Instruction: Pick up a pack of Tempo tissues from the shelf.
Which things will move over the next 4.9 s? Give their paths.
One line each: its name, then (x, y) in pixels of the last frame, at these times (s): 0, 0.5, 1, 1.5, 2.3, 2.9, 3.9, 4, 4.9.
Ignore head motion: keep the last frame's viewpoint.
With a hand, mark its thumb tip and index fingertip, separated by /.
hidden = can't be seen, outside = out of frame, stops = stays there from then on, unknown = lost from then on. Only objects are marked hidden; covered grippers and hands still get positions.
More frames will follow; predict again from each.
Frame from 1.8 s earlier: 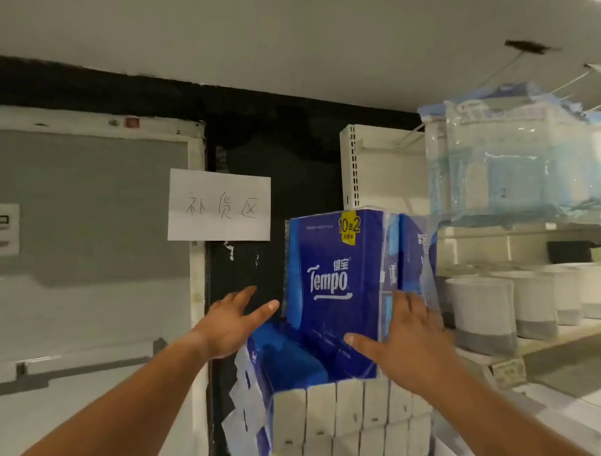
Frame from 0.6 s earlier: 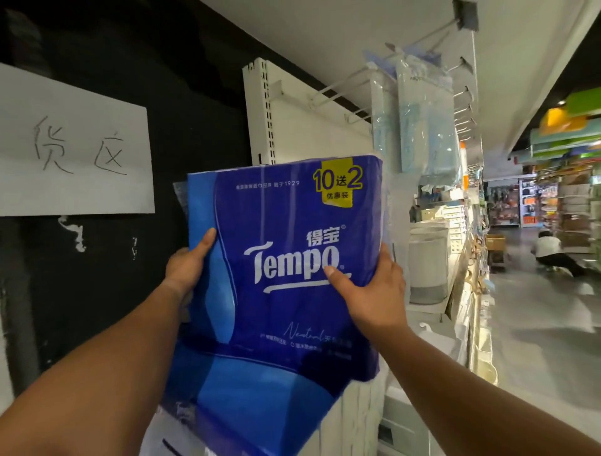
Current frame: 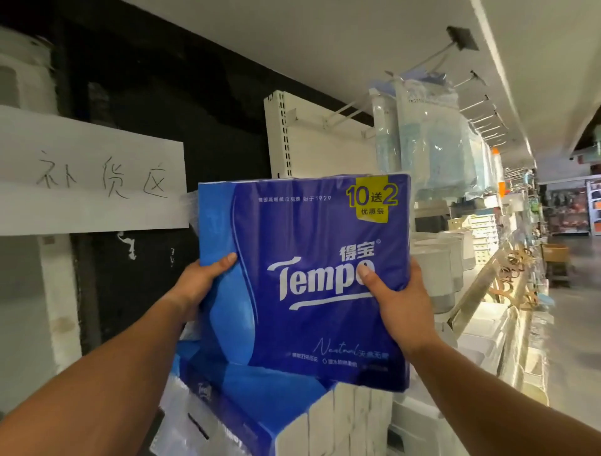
left hand: (241, 255)/(235, 259) (230, 275)/(191, 263) unknown
right hand: (363, 266)/(387, 255) (391, 265)/(385, 253) (238, 442)/(175, 341) unknown

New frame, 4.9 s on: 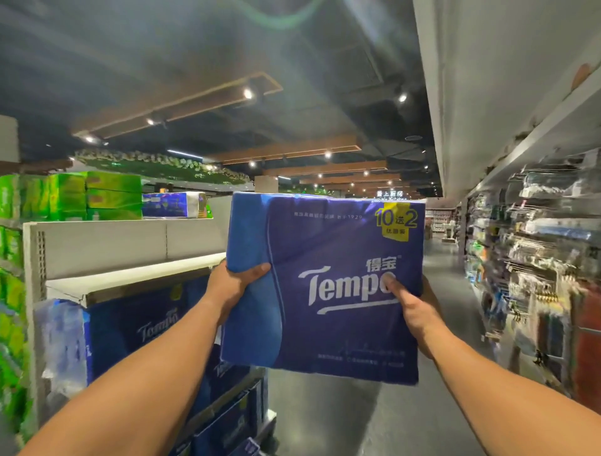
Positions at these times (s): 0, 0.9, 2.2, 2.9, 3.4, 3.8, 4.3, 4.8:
blue Tempo tissue pack: (323, 287) (318, 235) (251, 220) (231, 228) (227, 228) (227, 228) (245, 225) (245, 225)
left hand: (271, 266)/(256, 261) (294, 228)/(283, 226) (233, 221)/(224, 217) (214, 229)/(206, 225) (214, 228)/(198, 225) (212, 227)/(196, 228) (230, 230)/(211, 228) (249, 239)/(228, 238)
right hand: (384, 273)/(393, 273) (341, 229)/(342, 229) (262, 219)/(259, 217) (239, 226)/(237, 222) (235, 226)/(233, 223) (235, 226)/(236, 227) (248, 230)/(248, 227) (259, 238)/(256, 236)

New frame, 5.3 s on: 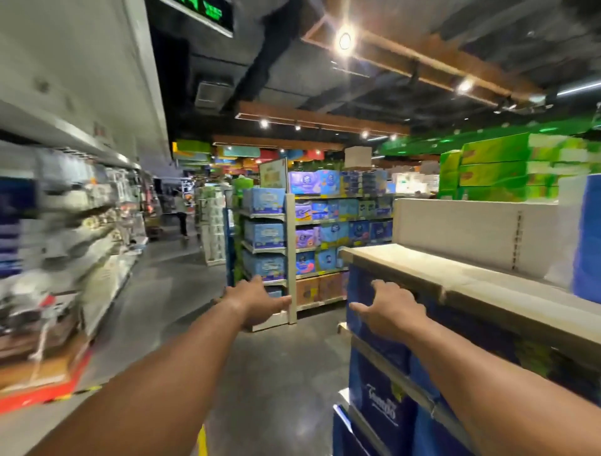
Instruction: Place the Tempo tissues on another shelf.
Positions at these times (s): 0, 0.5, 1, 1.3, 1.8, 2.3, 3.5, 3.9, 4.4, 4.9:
left hand: (298, 297)/(259, 282) outside outside outside outside outside (59, 216)/(47, 220) (58, 211)/(48, 217) (47, 204)/(27, 204) (13, 196)/outside
right hand: (347, 301)/(371, 284) (82, 350)/(138, 310) outside outside outside/(43, 268) (57, 249)/(78, 239) (92, 215)/(99, 212) (88, 210)/(94, 208) (75, 207)/(77, 206) (50, 206)/(50, 204)

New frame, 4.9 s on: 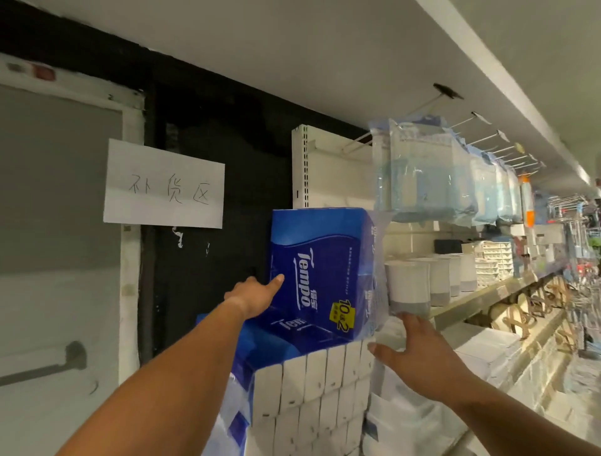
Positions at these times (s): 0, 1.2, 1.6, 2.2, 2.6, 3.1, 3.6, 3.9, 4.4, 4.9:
blue Tempo tissue pack: (321, 271) (322, 270) (306, 269) (195, 327) hidden hidden hidden hidden hidden hidden
left hand: (283, 269)/(254, 284) (285, 250)/(265, 252) (269, 246)/(241, 249) (88, 343)/outside unknown
right hand: (358, 339)/(384, 314) (336, 280)/(374, 263) (338, 280)/(363, 261) (266, 308)/(270, 282) unknown

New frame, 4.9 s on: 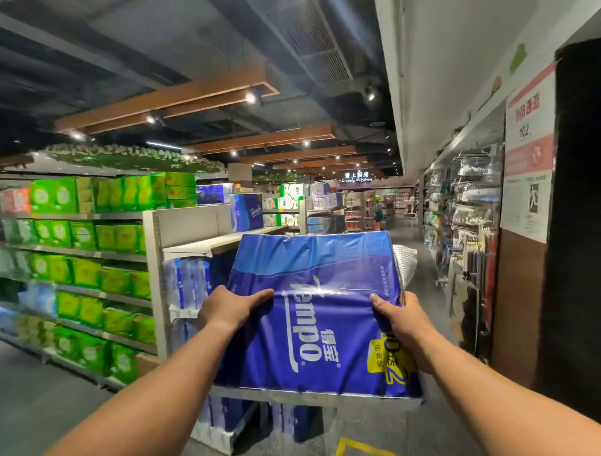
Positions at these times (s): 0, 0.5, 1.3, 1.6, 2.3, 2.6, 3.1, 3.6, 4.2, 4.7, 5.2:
blue Tempo tissue pack: (316, 316) (341, 263) (328, 237) (318, 233) (291, 217) (272, 207) (239, 209) (224, 219) (215, 219) stops
left hand: (277, 285)/(244, 299) (320, 243)/(297, 252) (318, 223)/(303, 229) (310, 220)/(297, 224) (289, 208)/(278, 212) (277, 201)/(264, 202) (244, 213)/(233, 208) (230, 219)/(219, 215) (219, 220)/(209, 216) (221, 218)/(208, 212) (240, 218)/(229, 210)
right hand: (368, 295)/(383, 298) (372, 250)/(381, 254) (346, 226)/(349, 227) (335, 224)/(337, 224) (309, 208)/(307, 210) (291, 203)/(291, 200) (262, 209)/(264, 201) (244, 216)/(244, 209) (237, 214)/(237, 210) (239, 214)/(237, 213) (250, 216)/(247, 214)

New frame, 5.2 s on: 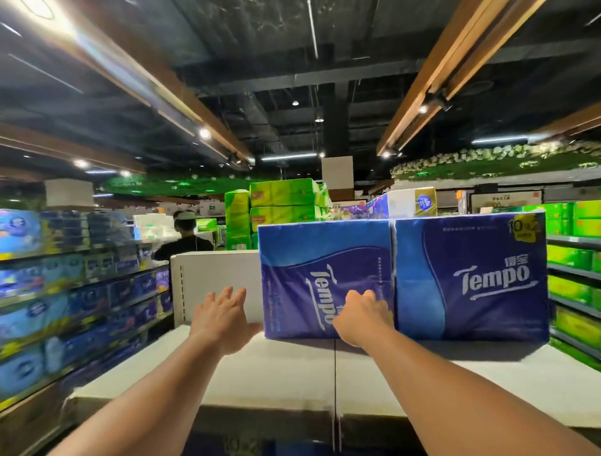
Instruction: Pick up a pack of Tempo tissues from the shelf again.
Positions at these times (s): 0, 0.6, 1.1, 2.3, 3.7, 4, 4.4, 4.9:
left hand: (265, 318)/(244, 283) outside unknown
right hand: (341, 313)/(352, 300) outside/(290, 413) unknown

